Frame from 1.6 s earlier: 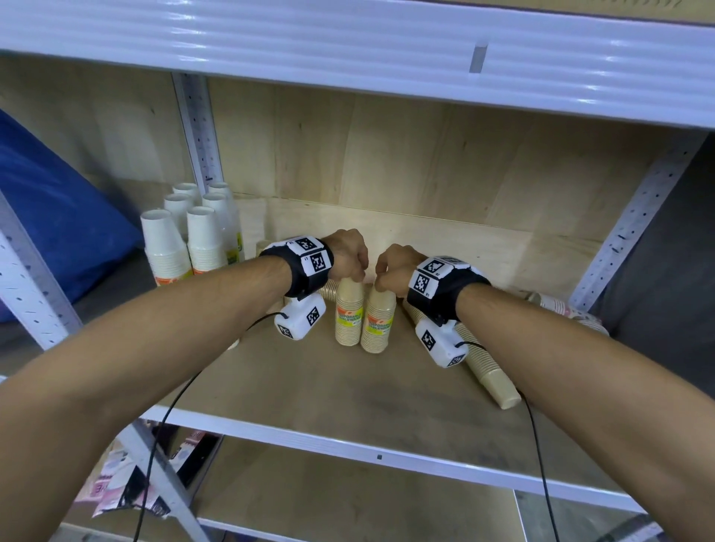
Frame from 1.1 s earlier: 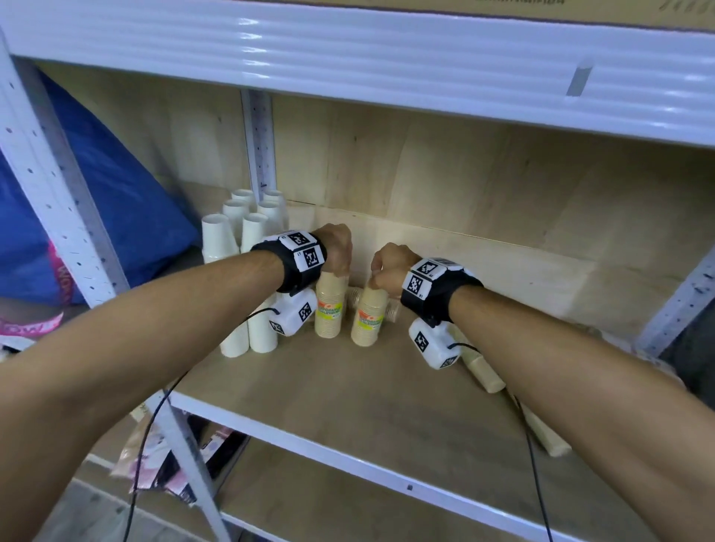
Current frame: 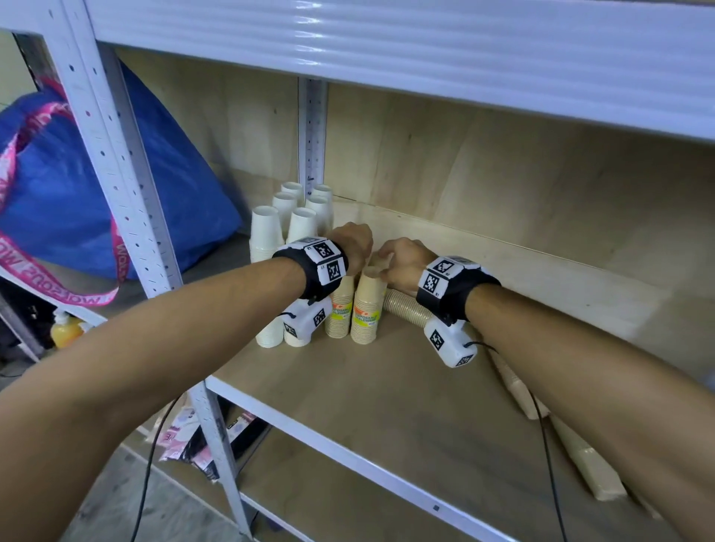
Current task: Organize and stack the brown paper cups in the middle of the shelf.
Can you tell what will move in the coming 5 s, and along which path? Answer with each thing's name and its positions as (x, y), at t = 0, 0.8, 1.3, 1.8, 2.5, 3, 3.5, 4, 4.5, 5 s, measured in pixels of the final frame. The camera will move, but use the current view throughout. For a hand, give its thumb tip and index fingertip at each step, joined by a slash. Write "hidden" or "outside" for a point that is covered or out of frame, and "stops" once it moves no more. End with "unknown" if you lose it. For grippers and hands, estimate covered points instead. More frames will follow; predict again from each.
stack of brown paper cups: (340, 310) (354, 284) stops
stack of brown paper cups: (366, 306) (378, 292) (385, 283) stops
stack of brown paper cups: (407, 307) (407, 307) (407, 307) (435, 305) (446, 335) (448, 336) (450, 336) (454, 334) (451, 350) (453, 349)
stack of brown paper cups: (516, 386) (516, 386) (520, 365) (515, 364) (514, 368) (512, 369) (512, 354) (501, 354) (488, 364) (491, 363)
left hand: (357, 257)/(362, 250) (437, 302)/(446, 281) (423, 321)/(431, 307) (430, 311)/(434, 310) (452, 357)/(466, 341) unknown
right hand: (373, 272)/(381, 260) (511, 324)/(514, 308) (501, 363)/(517, 336) (497, 374)/(516, 344) (495, 377)/(513, 345) (498, 393)/(511, 344) (502, 357)/(513, 347) (501, 340)/(504, 325) (474, 337)/(477, 313) (476, 326)/(490, 320)

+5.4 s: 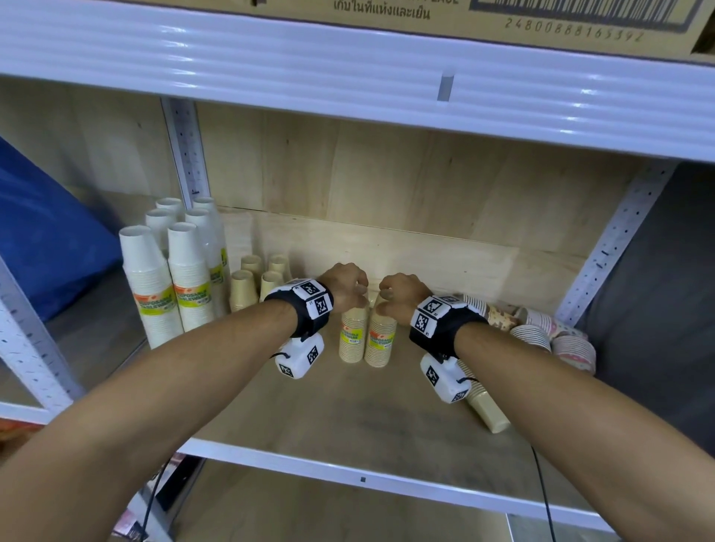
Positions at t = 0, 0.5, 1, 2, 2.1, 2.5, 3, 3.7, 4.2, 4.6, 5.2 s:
stack of brown paper cups: (353, 333) (353, 335) (318, 336) (240, 339) (241, 338) (240, 300) stops
stack of brown paper cups: (381, 336) (380, 337) (354, 338) (273, 336) (272, 336) (272, 295) stops
stack of brown paper cups: (392, 297) (392, 297) (392, 297) (392, 297) (392, 297) (392, 297) (392, 297) (401, 304) (401, 302) (400, 304) (378, 308)
stack of brown paper cups: (486, 407) (486, 407) (486, 407) (486, 407) (486, 407) (486, 407) (486, 407) (486, 407) (464, 372) (464, 372) (445, 348)
left hand: (368, 299)/(365, 284) (370, 299)/(367, 286) (327, 301)/(332, 290) (251, 308)/(249, 293) (249, 307)/(248, 292) (261, 282)/(254, 279) (348, 278)/(351, 258) (386, 311)/(389, 286) (380, 317)/(391, 294) (378, 317)/(385, 297) (380, 291)/(387, 277)
right hand: (383, 309)/(390, 305) (380, 308)/(389, 306) (352, 306)/(355, 295) (266, 310)/(274, 290) (267, 310)/(275, 292) (285, 296)/(288, 280) (395, 286)/(399, 268) (469, 373)/(473, 357) (461, 395)/(474, 363) (463, 401)/(479, 366) (455, 343)/(465, 324)

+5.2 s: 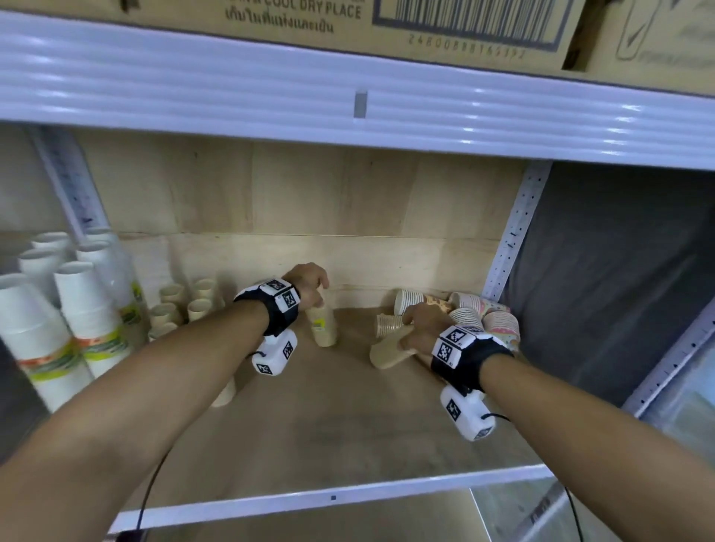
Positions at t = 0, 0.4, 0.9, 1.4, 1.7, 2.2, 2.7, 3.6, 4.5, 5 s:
stack of brown paper cups: (322, 318) (313, 340) (312, 349) (310, 348) (310, 347) (310, 347) (311, 346) (310, 346) (246, 391) (166, 413)
stack of brown paper cups: (393, 349) (362, 346) (342, 350) (341, 350) (339, 349) (341, 348) (340, 348) (340, 346) (304, 386) (221, 412)
left hand: (322, 301)/(326, 284) (320, 316)/(328, 298) (322, 319)/(328, 300) (324, 313)/(323, 300) (321, 310)/(320, 299) (319, 313)/(320, 301) (319, 312)/(321, 300) (318, 315)/(321, 301) (250, 345)/(246, 333) (167, 369)/(164, 354)
right hand: (401, 340)/(407, 319) (364, 328)/(363, 307) (336, 327)/(337, 307) (337, 316)/(340, 302) (336, 316)/(344, 309) (341, 310)/(341, 301) (339, 307)/(335, 298) (339, 312)/(338, 307) (288, 342)/(290, 324) (219, 353)/(218, 346)

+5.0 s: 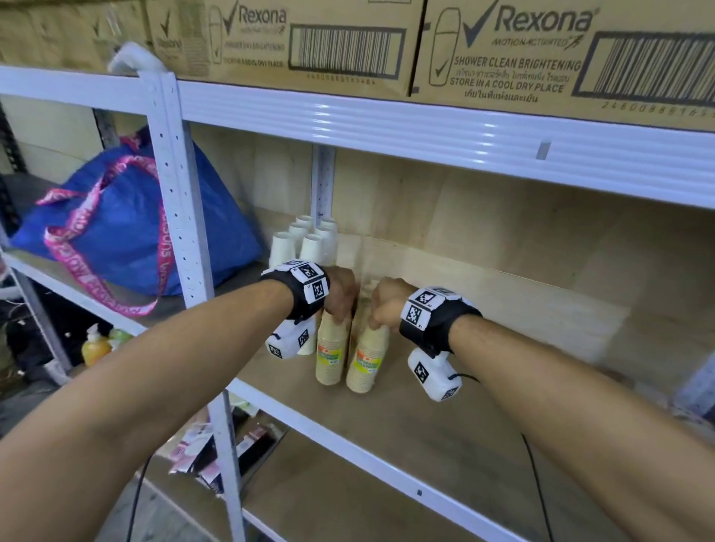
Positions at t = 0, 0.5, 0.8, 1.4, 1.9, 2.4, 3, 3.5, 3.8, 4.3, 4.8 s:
stack of brown paper cups: (331, 348) (322, 346) (322, 344) (344, 321) stops
stack of brown paper cups: (368, 355) (354, 352) (353, 353) (366, 323) stops
stack of brown paper cups: hidden hidden hidden hidden (551, 384) (551, 384) (561, 392) (562, 387) (554, 364) (509, 357) (490, 367)
stack of brown paper cups: hidden hidden hidden (584, 445) (584, 445) (584, 445) (575, 436) (571, 434) (565, 416) (540, 402) (516, 390)
left hand: (341, 318)/(341, 309) (332, 320)/(336, 310) (333, 314)/(336, 307) (408, 288)/(415, 279) (519, 325)/(525, 312) (546, 376)/(563, 363) (537, 386)/(551, 371) (531, 390)/(552, 369) (525, 378)/(556, 347) (498, 382)/(508, 350) (480, 392)/(492, 363)
right hand: (375, 322)/(376, 317) (356, 329)/(363, 319) (352, 324)/(361, 319) (435, 298)/(440, 291) (557, 349)/(564, 346) (593, 424)/(611, 418) (581, 462)/(599, 442) (581, 465)/(600, 447) (580, 433)/(593, 428) (554, 385)/(566, 372) (528, 375)/(532, 365)

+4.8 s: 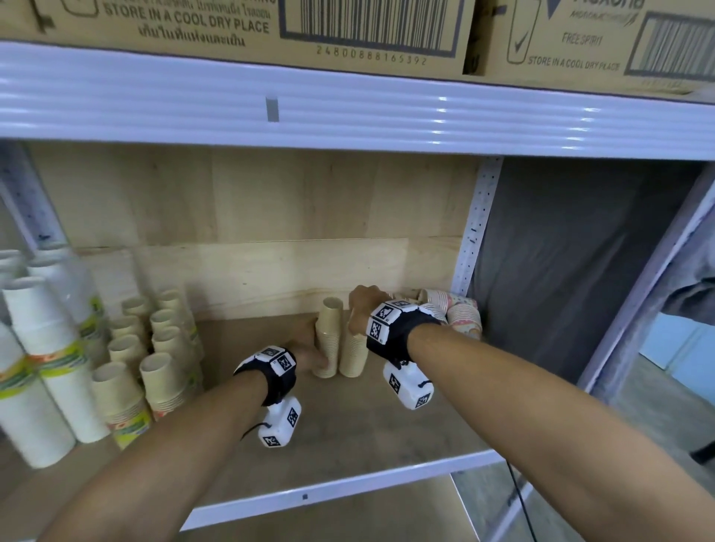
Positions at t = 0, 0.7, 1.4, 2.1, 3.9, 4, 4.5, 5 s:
stack of brown paper cups: (327, 336) (322, 342) (322, 348) (323, 348) (298, 369) (284, 381) (179, 441) (111, 463)
stack of brown paper cups: (354, 348) (351, 348) (350, 349) (349, 350) (342, 366) (332, 371) (240, 421) (168, 444)
left hand: (327, 363)/(328, 331) (331, 333)/(328, 311) (337, 309)/(332, 294) (331, 306)/(334, 299) (300, 329)/(296, 327) (284, 336)/(277, 333) (172, 387)/(172, 380) (107, 413)/(98, 404)
right hand: (359, 330)/(358, 320) (341, 312)/(353, 309) (348, 310)/(355, 305) (349, 310)/(353, 307) (334, 328)/(337, 314) (319, 339)/(323, 322) (225, 383)/(225, 364) (127, 425)/(147, 391)

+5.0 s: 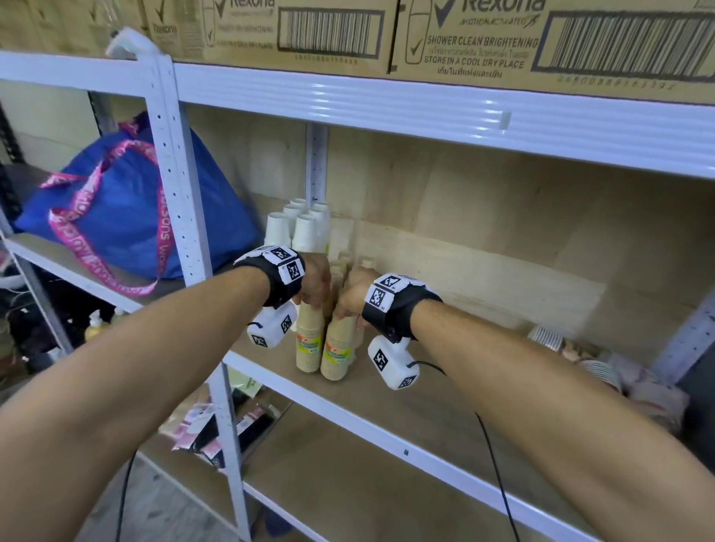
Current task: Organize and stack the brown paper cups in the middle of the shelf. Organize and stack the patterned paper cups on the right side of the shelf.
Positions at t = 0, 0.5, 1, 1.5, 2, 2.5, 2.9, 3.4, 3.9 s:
stack of brown patterned paper cups: hidden (601, 377) (601, 377) (601, 377) (601, 377) (601, 377) (616, 386) (628, 398) (642, 396)
stack of pink patterned paper cups: (653, 394) (653, 394) (653, 394) (653, 394) (653, 394) (653, 394) (658, 399) (669, 403) (674, 403)
left hand: (318, 307)/(314, 301) (315, 305)/(311, 301) (324, 283)/(326, 279) (418, 264)/(422, 256) (530, 312)/(540, 300) (576, 379)/(608, 363) (590, 408)/(627, 393) (596, 424)/(638, 415) (609, 417)/(637, 404)
right hand: (326, 317)/(342, 304) (323, 317)/(338, 309) (337, 297)/(347, 285) (426, 287)/(441, 280) (574, 343)/(592, 341) (647, 406)/(669, 405) (634, 438)/(669, 431) (657, 443)/(683, 443) (670, 437)/(693, 438)

